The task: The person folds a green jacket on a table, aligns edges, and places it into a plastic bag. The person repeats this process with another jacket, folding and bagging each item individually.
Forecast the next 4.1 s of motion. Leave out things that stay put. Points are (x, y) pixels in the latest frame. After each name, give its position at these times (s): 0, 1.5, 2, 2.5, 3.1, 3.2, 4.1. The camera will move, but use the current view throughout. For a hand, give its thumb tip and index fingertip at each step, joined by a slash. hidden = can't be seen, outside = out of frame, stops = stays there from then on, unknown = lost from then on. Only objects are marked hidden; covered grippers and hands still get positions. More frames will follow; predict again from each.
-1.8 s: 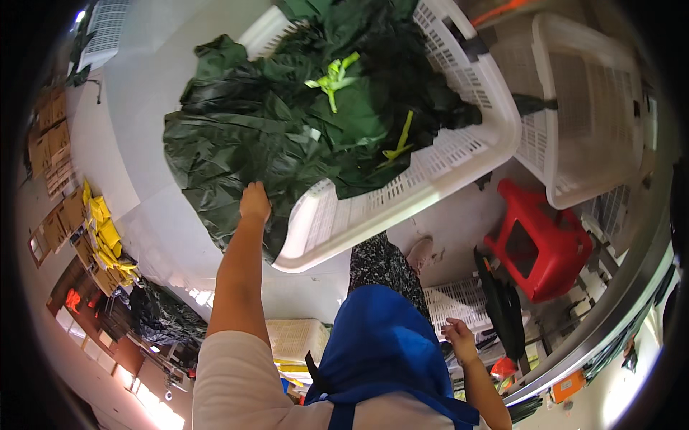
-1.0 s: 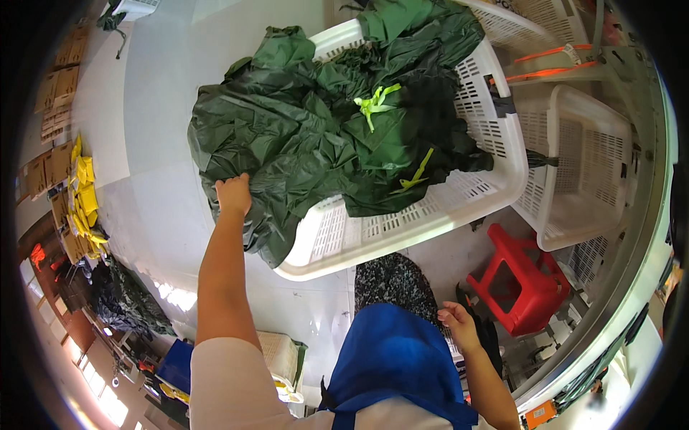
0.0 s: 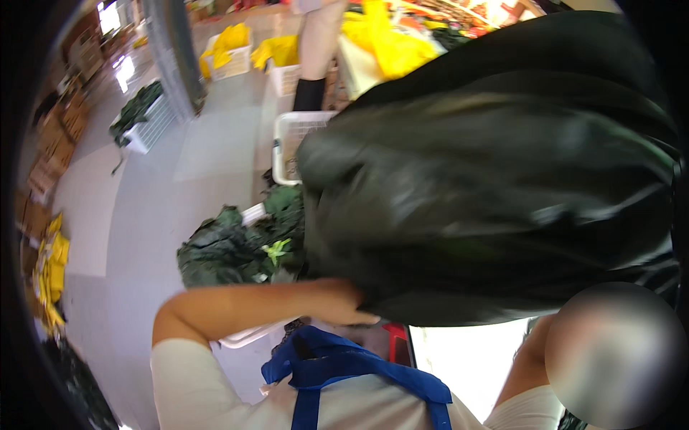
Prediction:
dark green rain jacket: (474, 193) (527, 280) (512, 284) (528, 284) (520, 276) (529, 278) (507, 286)
left hand: (375, 322)/(363, 305) (496, 267)/(497, 265) (459, 269)/(458, 267) (490, 231)/(486, 226) (489, 314)/(493, 314) (508, 318)/(513, 314) (448, 344)/(463, 328)
right hand: (593, 188)/(573, 119) (508, 337)/(513, 330) (495, 356)/(505, 361) (519, 359)/(517, 350) (468, 373)/(459, 354) (525, 352)/(528, 337) (479, 369)/(489, 356)

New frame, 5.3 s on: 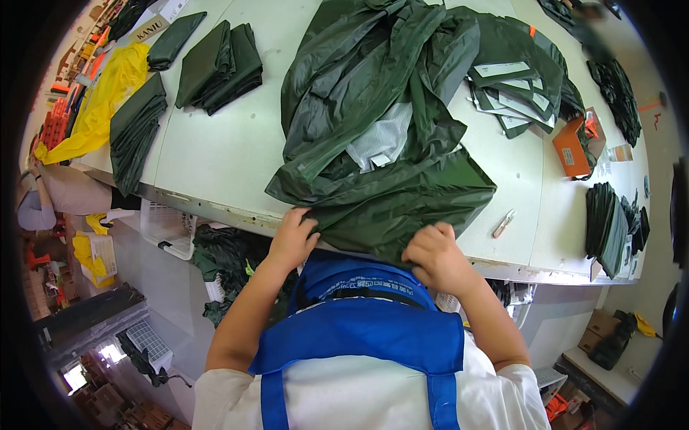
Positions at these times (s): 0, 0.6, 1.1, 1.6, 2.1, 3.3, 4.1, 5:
dark green rain jacket: (371, 113) (375, 121) (378, 99) (361, 102) (362, 105) (361, 99) (360, 106) (357, 109)
small thread snips: (504, 223) (504, 223) (504, 223) (504, 223) (504, 223) (504, 223) (473, 190) (350, 181)
left hand: (313, 232)/(314, 222) (298, 206)/(298, 204) (302, 162)/(309, 162) (323, 210)/(318, 191) (301, 195)/(292, 178) (317, 236)/(324, 208) (320, 236)/(341, 214) (319, 239)/(340, 217)
right hand: (419, 263)/(411, 258) (384, 271)/(392, 224) (389, 228)/(401, 182) (378, 268)/(377, 244) (354, 247)/(355, 222) (427, 170)/(446, 151) (472, 200)/(472, 193) (352, 194)/(345, 174)

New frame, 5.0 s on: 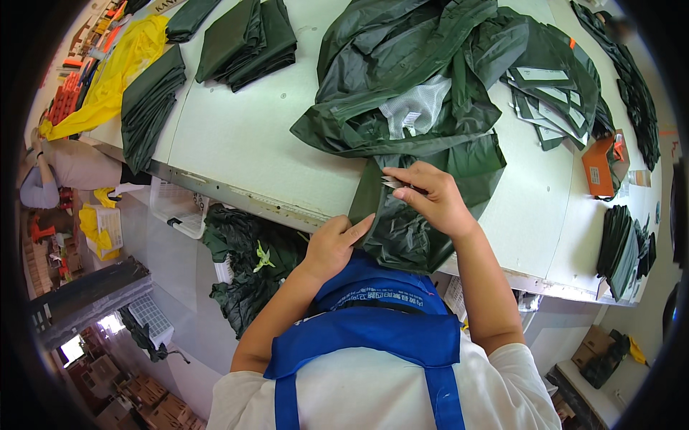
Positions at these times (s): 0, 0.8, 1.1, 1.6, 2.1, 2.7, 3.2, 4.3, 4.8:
dark green rain jacket: (404, 102) (407, 103) (409, 91) (412, 97) (410, 94) (404, 99) (409, 75) (402, 70) (396, 78)
small thread snips: (401, 185) (524, 222) stops
left hand: (350, 236)/(377, 217) (325, 216)/(320, 206) (433, 219)/(427, 189) (404, 228)/(428, 189) (388, 161)/(383, 117) (407, 211)/(420, 183) (400, 214)/(402, 195) (385, 192)/(383, 185) (387, 200)/(389, 186)
right hand: (396, 195)/(390, 173) (402, 249)/(413, 208) (389, 263)/(395, 230) (474, 196)/(474, 184) (414, 220)/(405, 200) (459, 237)/(440, 220) (419, 182)/(430, 179) (401, 191)/(403, 169) (415, 166)/(417, 149)

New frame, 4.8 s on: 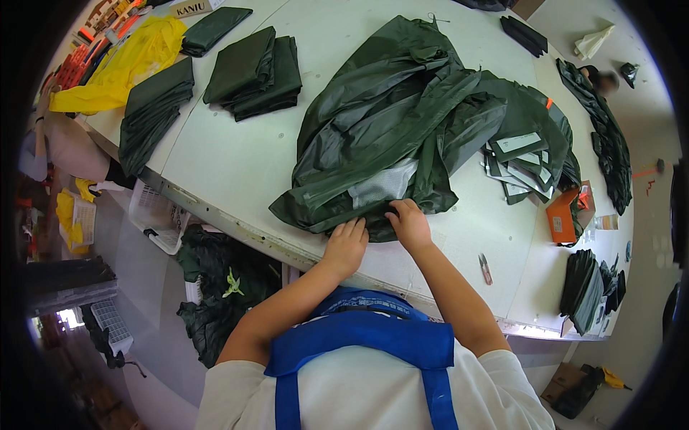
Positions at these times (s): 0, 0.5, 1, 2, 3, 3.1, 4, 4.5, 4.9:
left hand: (362, 243)/(364, 230) (365, 227)/(369, 217) (373, 221)/(377, 214) (353, 227)/(351, 208) (391, 229)/(394, 215) (393, 231)/(398, 217) (403, 223)/(397, 223) (397, 226)/(390, 226) (376, 214)/(371, 216)
right hand: (389, 215)/(392, 199) (412, 204)/(413, 201) (406, 207)/(412, 200) (388, 220)/(383, 203) (399, 222)/(402, 206) (404, 224)/(407, 206) (414, 223)/(415, 218) (411, 230)/(414, 226) (426, 229)/(429, 227)

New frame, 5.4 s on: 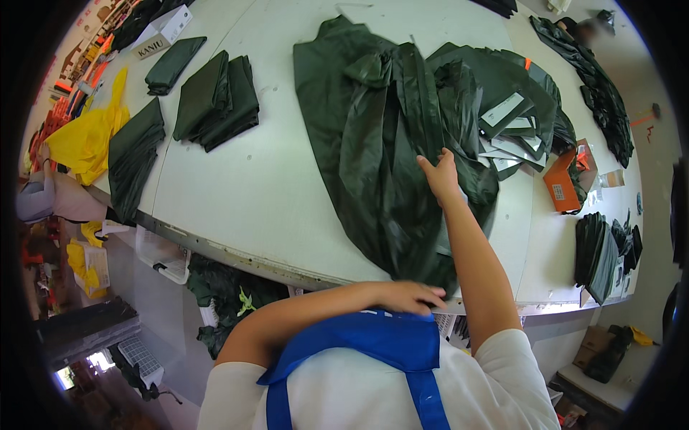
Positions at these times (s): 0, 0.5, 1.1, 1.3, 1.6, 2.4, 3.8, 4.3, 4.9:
dark green rain jacket: (393, 156) (403, 153) (365, 167) (342, 170) (335, 178) (326, 173) (265, 250) (239, 255) (245, 250)
left hand: (423, 311)/(434, 305) (362, 134)/(369, 134) (297, 219)/(274, 197) (302, 237)/(279, 203) (301, 238)/(295, 228) (238, 250)/(235, 246) (245, 305)/(240, 304) (236, 280)/(230, 276) (228, 272)/(222, 270)
right hand: (421, 163)/(444, 152) (381, 236)/(381, 227) (339, 223)/(349, 182) (323, 237)/(322, 193) (318, 241)/(309, 203) (389, 100)/(397, 83) (223, 252)/(213, 241) (193, 229)/(203, 224) (238, 255)/(249, 253)

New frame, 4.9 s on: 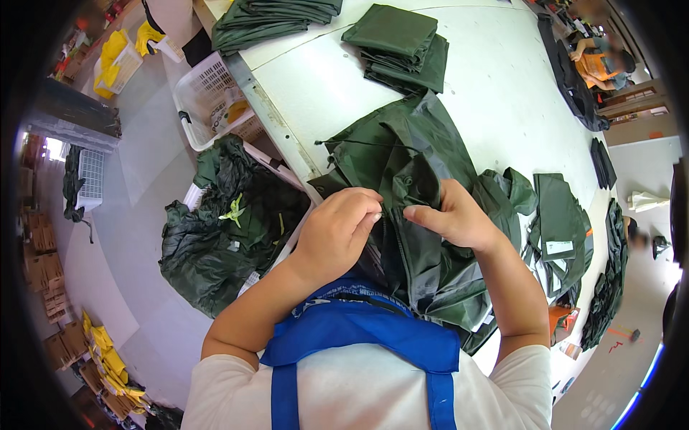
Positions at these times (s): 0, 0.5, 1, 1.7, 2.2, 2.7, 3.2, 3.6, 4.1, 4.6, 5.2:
dark green rain jacket: (420, 215) (418, 216) (422, 212) (468, 218) (476, 222) (515, 231) (556, 230) (514, 273) (447, 248) (437, 241) (433, 231)
left hand: (372, 214)/(373, 210) (374, 213)/(375, 209) (381, 222)/(384, 217) (403, 249)/(399, 225) (311, 87)/(306, 70) (468, 140)/(503, 128) unknown
right hand: (406, 212)/(411, 217) (406, 223)/(413, 228) (405, 221)/(409, 222) (414, 237)/(419, 216) (587, 249)/(587, 249) (469, 179)/(462, 185) (520, 287)/(512, 290) (503, 354)/(496, 359) (453, 336)/(445, 337) (459, 329)/(457, 325) (478, 331)/(477, 327)

